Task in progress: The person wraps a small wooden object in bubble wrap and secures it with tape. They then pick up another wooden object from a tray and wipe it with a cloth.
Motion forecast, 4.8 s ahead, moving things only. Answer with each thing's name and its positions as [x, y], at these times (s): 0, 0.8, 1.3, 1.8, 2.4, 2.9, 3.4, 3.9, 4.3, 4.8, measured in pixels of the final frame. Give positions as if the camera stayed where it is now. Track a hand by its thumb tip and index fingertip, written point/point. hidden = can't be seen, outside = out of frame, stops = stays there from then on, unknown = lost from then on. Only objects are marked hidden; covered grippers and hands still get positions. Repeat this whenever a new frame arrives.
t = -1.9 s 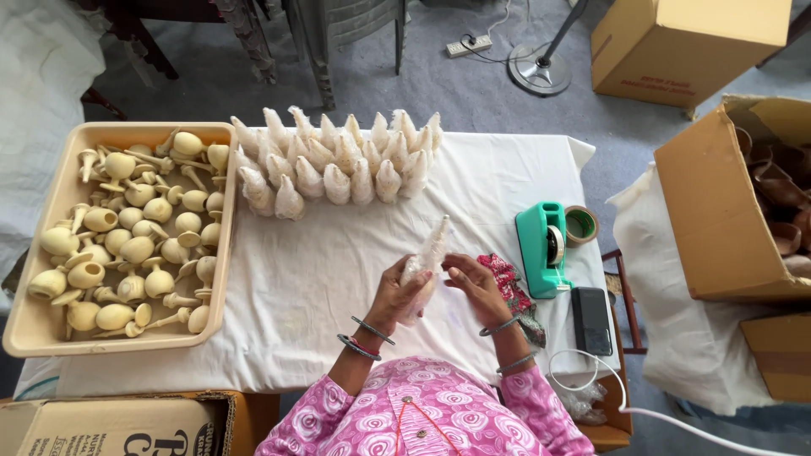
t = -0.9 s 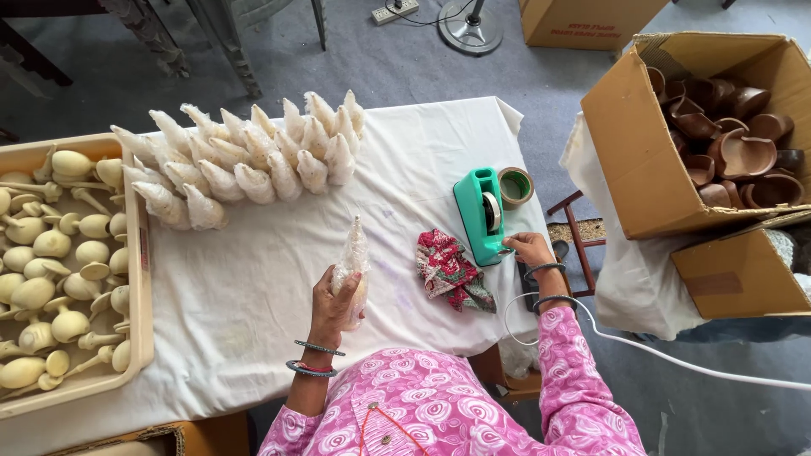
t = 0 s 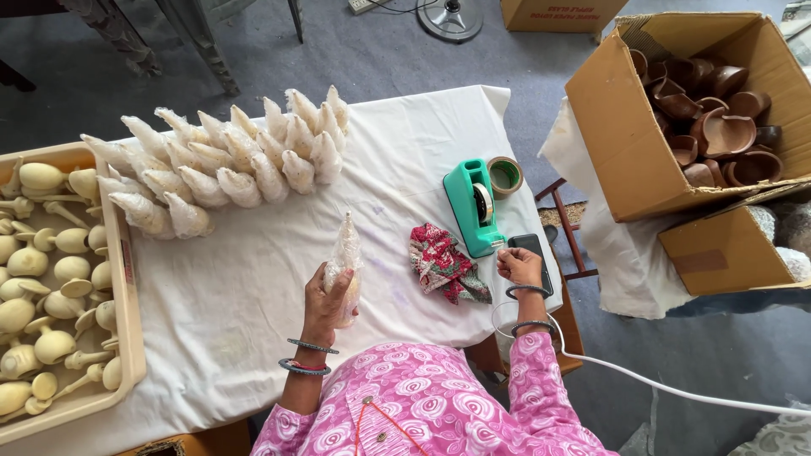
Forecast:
bubble-wrapped wooden object: [342, 269] [356, 267] [359, 269] [373, 288] [364, 283] [361, 268] [342, 251] [350, 248] [344, 247] [343, 259]
strip of clear tape: [501, 251] [387, 263] [366, 274] hidden hidden hidden hidden hidden hidden hidden
strip of clear tape: hidden hidden hidden hidden [501, 239] [474, 235] hidden hidden hidden hidden
left hand: [349, 272]/[351, 270] [366, 277]/[356, 276] [369, 285]/[362, 279] [360, 282]/[379, 279] [351, 278]/[373, 280] [333, 263]/[373, 267] [301, 266]/[333, 240] [342, 268]/[356, 250] [344, 271]/[354, 255] [342, 280]/[352, 257]
right hand: [499, 248]/[500, 251] [393, 264]/[391, 265] [374, 271]/[380, 271] [379, 277]/[390, 271] [505, 234]/[505, 234] [473, 238]/[471, 233] [354, 302]/[367, 254] [375, 288]/[364, 264] [355, 296]/[361, 259] [364, 262]/[365, 246]

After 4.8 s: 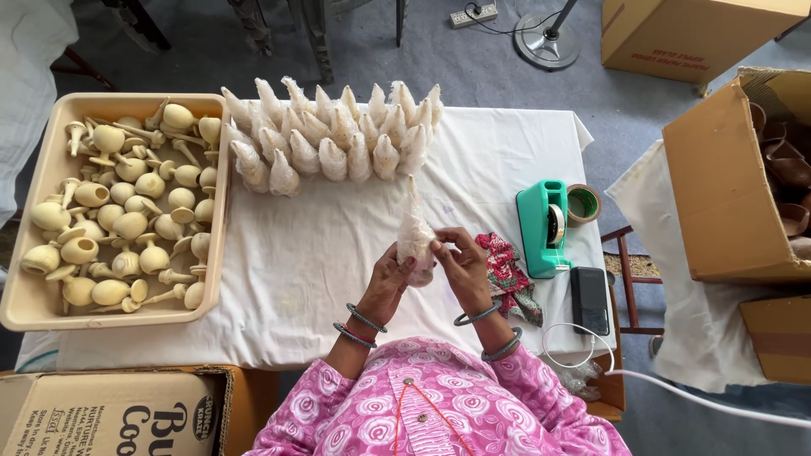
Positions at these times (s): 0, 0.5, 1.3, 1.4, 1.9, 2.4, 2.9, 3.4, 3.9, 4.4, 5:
bubble-wrapped wooden object: [414, 239] [417, 249] [419, 241] [419, 240] [420, 244] [423, 249] [424, 250] [399, 268] [315, 197] [299, 181] [317, 184]
left hand: [410, 258]/[421, 240] [397, 255]/[425, 255] [410, 255]/[422, 241] [406, 253]/[422, 244] [414, 254]/[426, 244] [421, 259]/[427, 248] [425, 260]/[428, 247] [393, 268]/[401, 252] [290, 316]/[293, 308] [268, 340]/[274, 334] [270, 346]/[276, 339]
right hand: [433, 246]/[436, 232] [434, 254]/[434, 242] [427, 269]/[431, 272] [425, 269]/[429, 271] [418, 277]/[436, 240] [439, 263]/[439, 262] [441, 259]/[434, 242] [409, 263]/[404, 246] [320, 202]/[329, 185] [310, 189]/[322, 176] [321, 199]/[337, 187]

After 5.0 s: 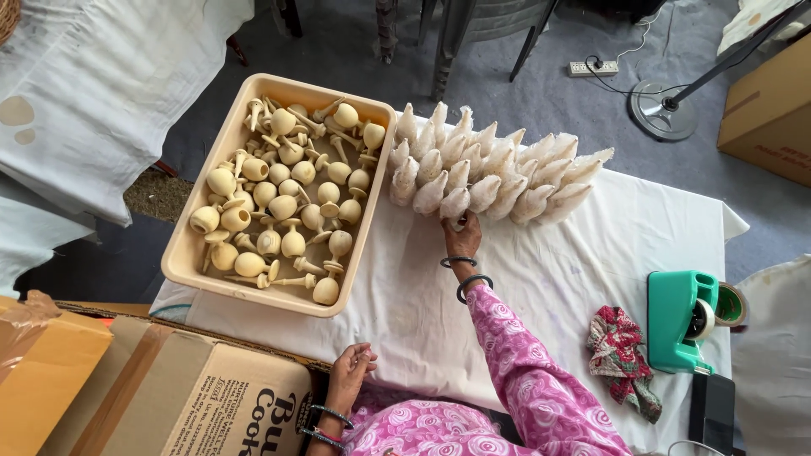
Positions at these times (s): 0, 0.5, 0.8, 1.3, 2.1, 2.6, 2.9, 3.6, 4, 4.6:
small wooden goblet: [328, 196] [328, 196] [328, 196] [328, 196] [315, 208] [433, 251] [529, 280] [593, 323] [582, 320] [568, 315]
red floral cloth: [621, 356] [621, 356] [621, 356] [621, 356] [621, 356] [605, 332] [613, 305] [557, 337] [560, 317] [556, 321]
left hand: [368, 352]/[371, 345] [379, 335]/[381, 330] [387, 297]/[382, 296] [337, 218]/[335, 214] [341, 224]/[332, 218] [403, 241]/[410, 236] [506, 266]/[508, 269] [577, 316]/[562, 311] [513, 283]/[520, 299] [541, 286]/[543, 289]
right hand: [443, 217]/[461, 209] [449, 245]/[469, 228] [524, 292]/[538, 281] [538, 308]/[553, 296] [549, 317]/[559, 304] [586, 350]/[616, 332] [601, 325]/[624, 311] [564, 294]/[554, 298] [555, 331]/[571, 307] [564, 301]/[549, 299]

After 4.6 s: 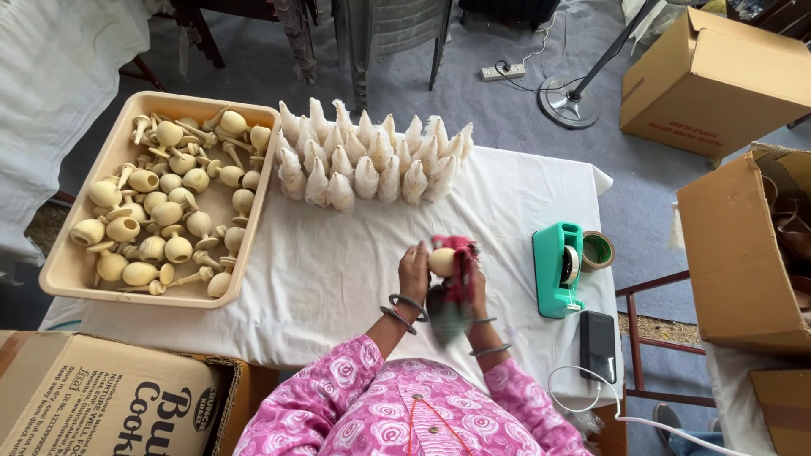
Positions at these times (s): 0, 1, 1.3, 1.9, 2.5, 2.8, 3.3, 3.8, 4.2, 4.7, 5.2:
small wooden goblet: [440, 262] [434, 252] [450, 237] [459, 247] [460, 246] [453, 247] [451, 249] [452, 244] [445, 247] [449, 241] [443, 243]
red floral cloth: [456, 281] [449, 258] [462, 242] [472, 246] [468, 256] [452, 276] [457, 274] [459, 267] stops
left hand: [428, 246]/[434, 250] [432, 258]/[437, 267] [432, 243]/[433, 247] [469, 263]/[454, 228] [463, 265]/[441, 207] [454, 261]/[450, 221] [455, 267]/[450, 238] [455, 261]/[446, 234] [450, 261]/[438, 238] [449, 258]/[439, 229] [447, 263]/[438, 229]
right hand: [462, 262]/[451, 263] [430, 269]/[436, 254] [436, 253]/[445, 241] [475, 239]/[460, 245] [479, 236]/[465, 243] [456, 272]/[450, 257] [456, 268]/[453, 254] [456, 266]/[455, 254] [452, 268]/[449, 254] [453, 264]/[451, 253] [465, 252]/[460, 246]

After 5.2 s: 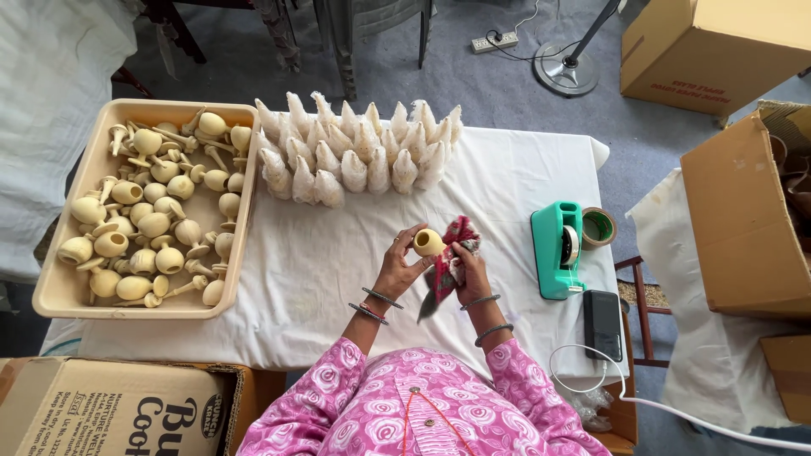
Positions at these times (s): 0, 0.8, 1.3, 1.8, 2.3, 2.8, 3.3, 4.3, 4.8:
small wooden goblet: [427, 243] [433, 246] [438, 241] [434, 242] [428, 238] [422, 234] [415, 229] [432, 238] [425, 237]
red floral cloth: [450, 257] [450, 242] [456, 248] [450, 252] [438, 244] [429, 231] [450, 248] [449, 257] [444, 248]
left hand: [438, 258]/[426, 224] [443, 261]/[416, 214] [447, 256]/[431, 224] [442, 254]/[434, 228] [424, 241]/[437, 236] [425, 240]/[429, 250] [413, 216]/[426, 216] [447, 254]/[433, 228] [437, 250]/[421, 219]
right hand: [456, 244]/[452, 239] [450, 236]/[444, 240] [440, 261]/[447, 244] [436, 263]/[442, 246] [440, 251]/[445, 237] [433, 244]/[435, 236] [438, 271]/[449, 246] [434, 259]/[440, 250] [438, 252]/[440, 235]

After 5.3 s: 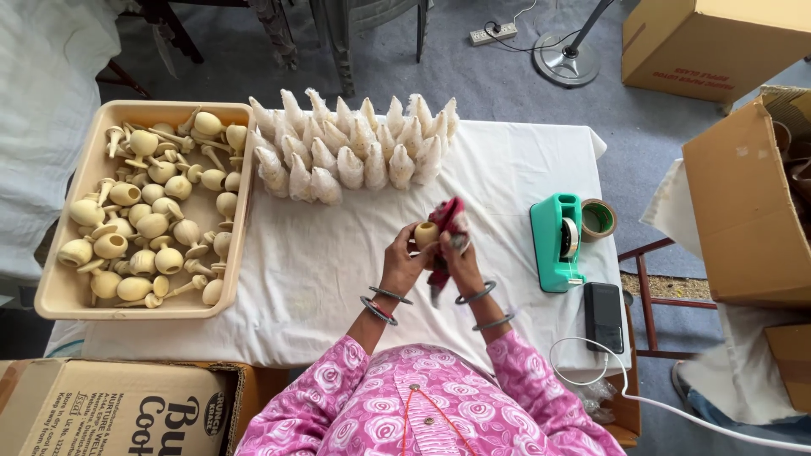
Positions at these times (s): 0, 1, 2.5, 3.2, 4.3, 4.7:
red floral cloth: [449, 237] [455, 243] [455, 246] [435, 254] [453, 250] [431, 248]
left hand: [439, 246]/[423, 221] [441, 249]/[428, 220] [413, 233]/[412, 223] [427, 242]/[416, 225] [439, 253]/[426, 218] [426, 254]/[414, 219]
right hand: [444, 233]/[438, 226] [458, 232]/[446, 229] [460, 232]/[453, 237] [427, 256]/[434, 238] [448, 242]/[450, 233] [430, 266]/[432, 235]

